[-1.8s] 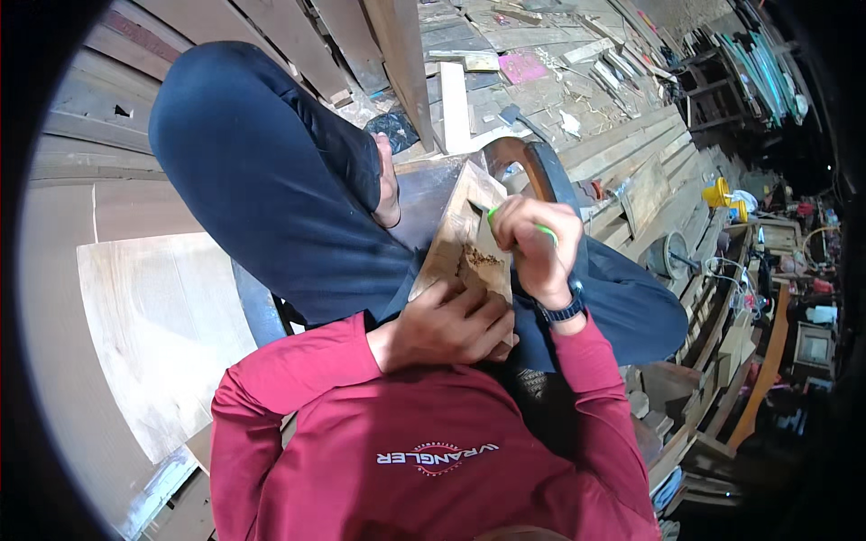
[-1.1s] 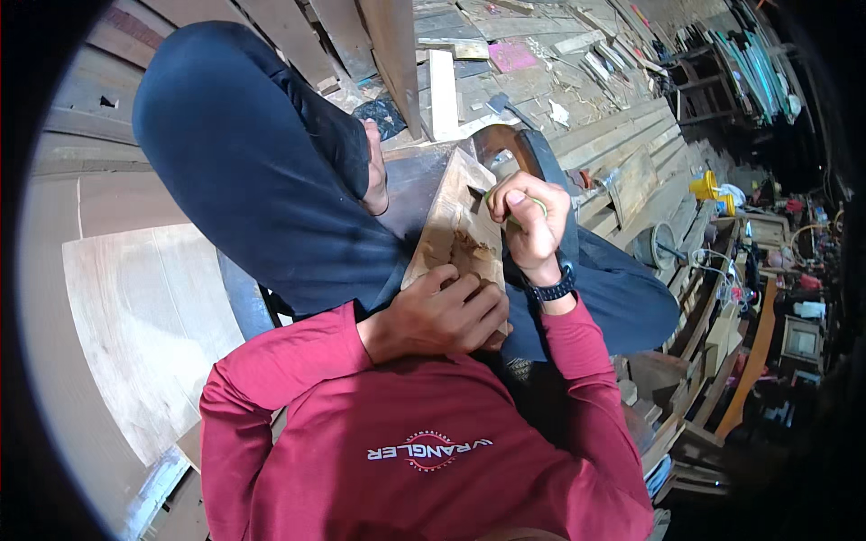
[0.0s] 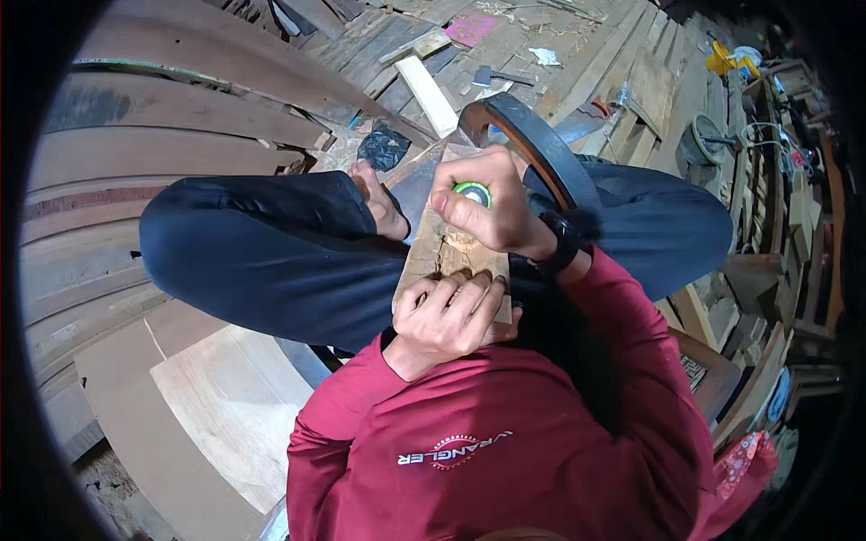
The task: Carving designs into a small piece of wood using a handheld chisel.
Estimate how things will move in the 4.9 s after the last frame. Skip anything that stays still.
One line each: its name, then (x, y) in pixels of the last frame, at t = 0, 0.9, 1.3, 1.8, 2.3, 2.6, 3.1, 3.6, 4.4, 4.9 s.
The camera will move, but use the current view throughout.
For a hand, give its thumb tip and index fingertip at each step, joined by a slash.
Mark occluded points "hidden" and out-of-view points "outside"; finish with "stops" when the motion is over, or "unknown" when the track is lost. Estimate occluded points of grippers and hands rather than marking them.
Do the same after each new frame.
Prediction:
green-handled chisel: (470, 197) (464, 218) (442, 244) (439, 234) (465, 214) (470, 203) (474, 195) (456, 201) (476, 218) (457, 216)
carved wood block: (453, 252) (448, 257) (466, 225) (466, 230) (456, 248) (452, 245) (454, 241) (449, 244) (451, 245) (451, 252)
left hand: (511, 304)/(498, 282) (511, 303)/(494, 280) (491, 305)/(487, 288) (504, 305)/(490, 283) (505, 301)/(497, 277) (510, 303)/(495, 286) (516, 297)/(506, 285) (519, 303)/(497, 292) (510, 301)/(494, 282) (504, 297)/(491, 280)
right hand: (437, 195)/(450, 205) (429, 224)/(440, 225) (411, 250)/(430, 250) (403, 239)/(416, 238) (433, 218)/(439, 223) (438, 207)/(449, 218) (455, 187)/(474, 213) (471, 177)/(478, 208) (438, 221)/(454, 226) (423, 221)/(435, 222)

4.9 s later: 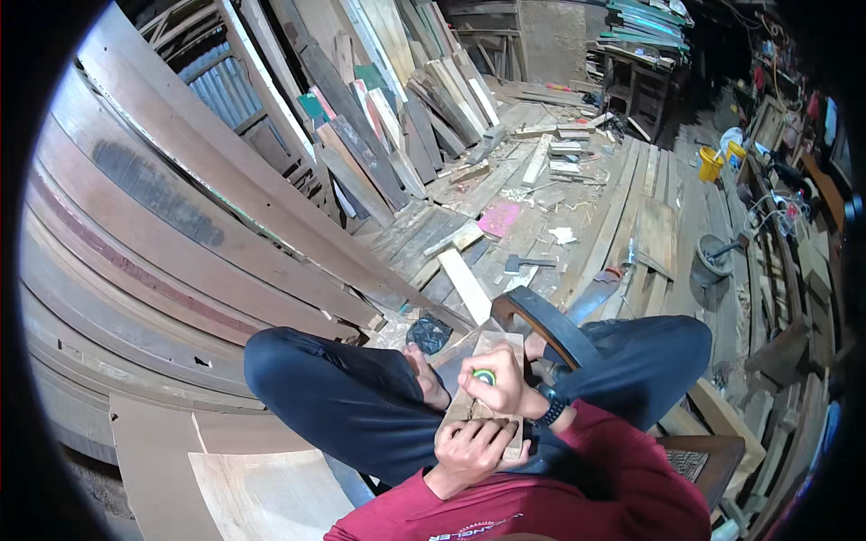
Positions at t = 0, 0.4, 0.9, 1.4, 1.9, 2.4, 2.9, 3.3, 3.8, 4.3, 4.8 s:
right hand: (459, 382)/(467, 383) (456, 378)/(460, 381) (456, 379)/(460, 382) (462, 370)/(466, 382) (451, 379)/(456, 381) (451, 390)/(451, 391) (453, 379)/(457, 383) (452, 386)/(455, 389) stops

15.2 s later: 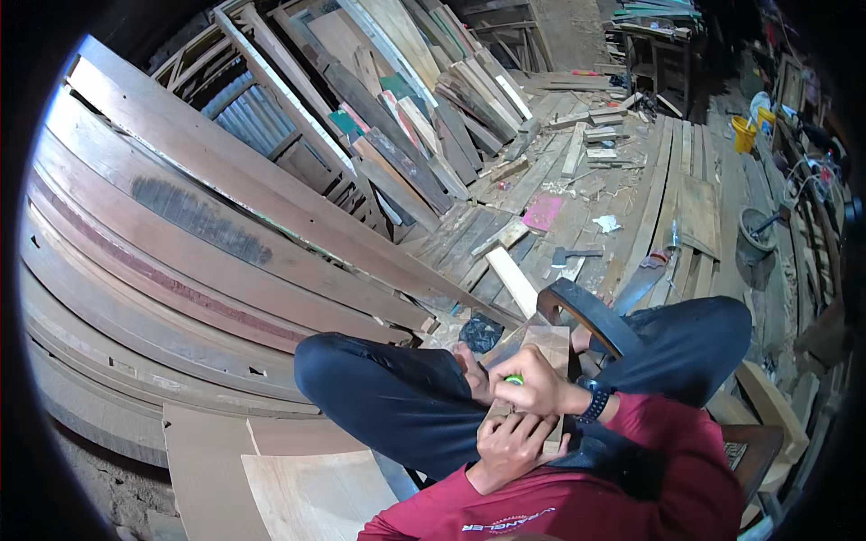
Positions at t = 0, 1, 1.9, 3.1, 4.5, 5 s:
green-handled chisel: (513, 381) (513, 370) (547, 332) (619, 265) (534, 369) (535, 359)
right hand: (495, 382)/(501, 390) (494, 376)/(496, 381) (539, 298)/(540, 322) (598, 246)/(602, 256) (511, 382)/(528, 377) (528, 378)/(534, 366)

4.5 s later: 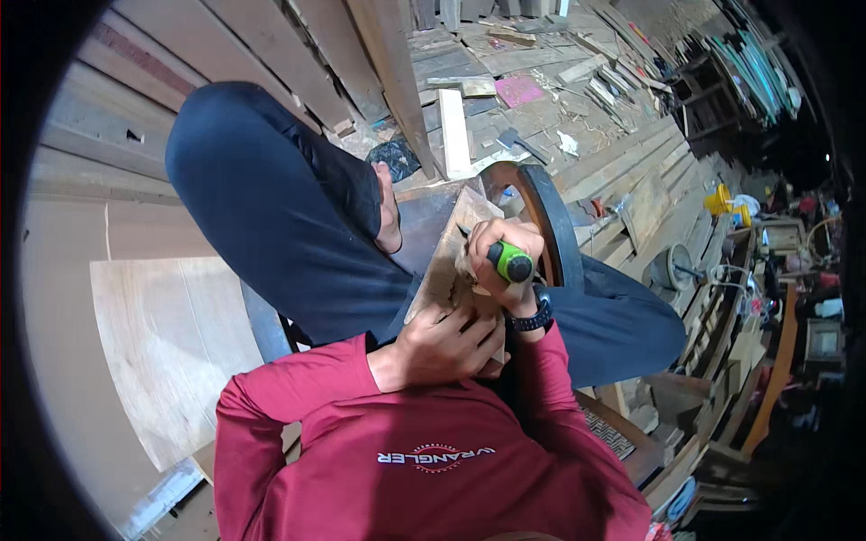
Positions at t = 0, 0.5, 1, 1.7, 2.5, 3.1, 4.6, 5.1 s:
green-handled chisel: (498, 254) (509, 245) (517, 243) (495, 256) (501, 246) (490, 259) (501, 241) (495, 248)
carved wood block: (455, 277) (457, 275) (459, 273) (457, 274) (457, 273) (454, 276) (461, 277) (472, 280)
right hand: (465, 255)/(483, 258) (490, 263)/(500, 251) (510, 267)/(514, 253) (477, 282)/(487, 264) (491, 273)/(498, 257) (471, 281)/(477, 265) (469, 244)/(487, 246) (465, 253)/(477, 247)

